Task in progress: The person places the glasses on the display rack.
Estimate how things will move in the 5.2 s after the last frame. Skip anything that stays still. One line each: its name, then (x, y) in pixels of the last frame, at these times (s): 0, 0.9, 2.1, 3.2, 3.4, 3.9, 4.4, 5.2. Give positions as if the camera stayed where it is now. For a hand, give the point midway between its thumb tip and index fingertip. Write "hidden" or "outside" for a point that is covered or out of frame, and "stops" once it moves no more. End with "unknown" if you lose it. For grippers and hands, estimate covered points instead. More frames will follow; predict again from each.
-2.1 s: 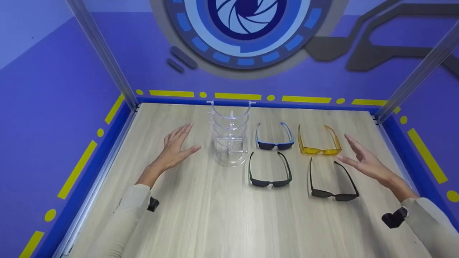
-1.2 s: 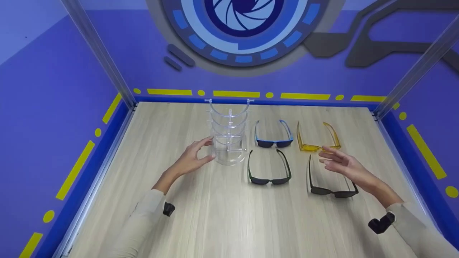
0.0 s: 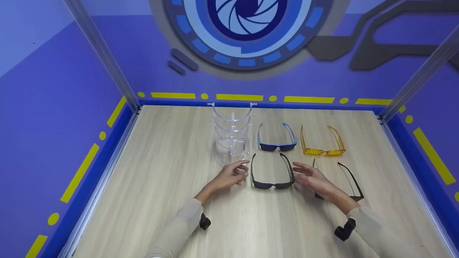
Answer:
dark green-framed sunglasses: (273, 185) (271, 186) (271, 183) (268, 177) (266, 176) (259, 173) (255, 170) (248, 164)
left hand: (250, 170) (256, 173) (252, 168) (246, 164) (244, 162) (237, 159) (231, 157) (223, 150)
right hand: (296, 171) (292, 177) (297, 173) (297, 167) (295, 166) (289, 162) (285, 160) (279, 152)

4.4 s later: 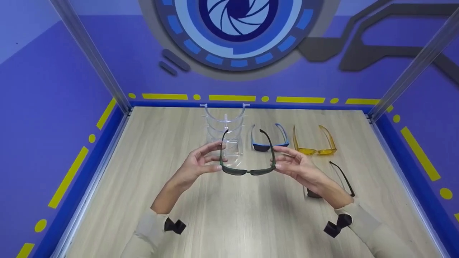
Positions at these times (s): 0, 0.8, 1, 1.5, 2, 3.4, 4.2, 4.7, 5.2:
dark green-framed sunglasses: (248, 171) (241, 165) (240, 160) (235, 145) (231, 132) (225, 124) stops
left hand: (224, 158) (216, 152) (214, 147) (211, 135) (208, 123) (204, 117) stops
right hand: (278, 160) (272, 152) (270, 148) (265, 136) (260, 124) (251, 118) stops

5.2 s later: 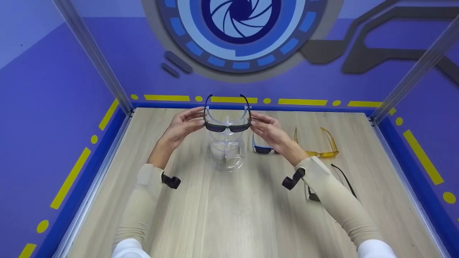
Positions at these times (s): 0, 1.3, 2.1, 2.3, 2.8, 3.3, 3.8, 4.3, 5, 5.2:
dark green-framed sunglasses: (227, 128) (228, 201) (230, 185) (229, 183) (227, 167) (227, 152) stops
left hand: (207, 118) (206, 190) (211, 178) (210, 175) (208, 159) (210, 146) (210, 148) (210, 148) (204, 149) (202, 153)
right hand: (254, 121) (255, 188) (253, 177) (253, 174) (251, 160) (250, 148) (249, 150) (249, 150) (251, 152) (254, 155)

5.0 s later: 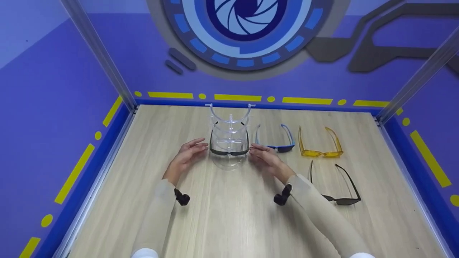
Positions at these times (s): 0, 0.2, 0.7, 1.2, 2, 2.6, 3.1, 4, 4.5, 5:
black sunglasses: (336, 200) (336, 200) (336, 200) (336, 200) (336, 200) (336, 200) (334, 200) (310, 198) (284, 203) (262, 199)
left hand: (207, 147) (205, 151) (223, 163) (255, 170) (298, 177) (310, 180) (312, 183) (289, 182) (264, 188) (242, 184)
right hand: (254, 150) (257, 154) (275, 162) (315, 160) (370, 177) (358, 186) (355, 187) (332, 188) (307, 192) (284, 186)

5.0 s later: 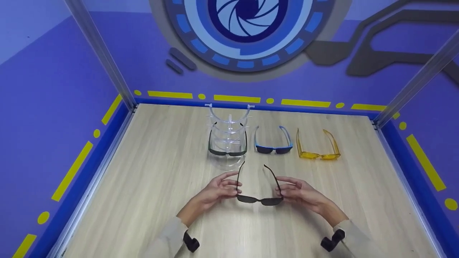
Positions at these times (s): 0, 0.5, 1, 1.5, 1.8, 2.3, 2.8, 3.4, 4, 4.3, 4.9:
black sunglasses: (259, 200) (252, 198) (249, 195) (247, 189) (246, 185) (241, 183) (236, 170) (232, 152) (231, 143) stops
left hand: (240, 185) (230, 183) (226, 179) (223, 174) (222, 172) (219, 171) (215, 158) (214, 142) (212, 134) stops
right hand: (282, 187) (275, 183) (276, 179) (274, 175) (273, 173) (268, 171) (262, 160) (258, 146) (256, 137) (254, 138) (253, 141)

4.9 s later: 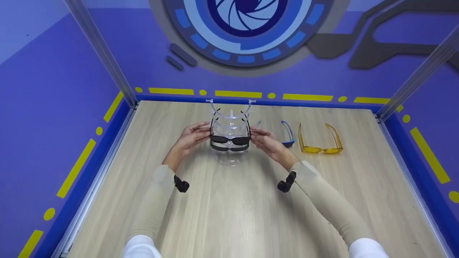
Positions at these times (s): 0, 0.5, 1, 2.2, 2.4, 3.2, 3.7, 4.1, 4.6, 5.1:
blue-framed sunglasses: (282, 143) (282, 143) (282, 143) (282, 143) (282, 143) (282, 143) (282, 143) (282, 143) (275, 147) (275, 159)
left hand: (211, 131) (212, 132) (211, 132) (207, 150) (214, 155) (246, 167) (261, 159) (265, 153) (265, 152) (262, 163)
right hand: (254, 136) (254, 136) (254, 135) (279, 150) (287, 153) (303, 159) (297, 155) (295, 153) (296, 151) (297, 162)

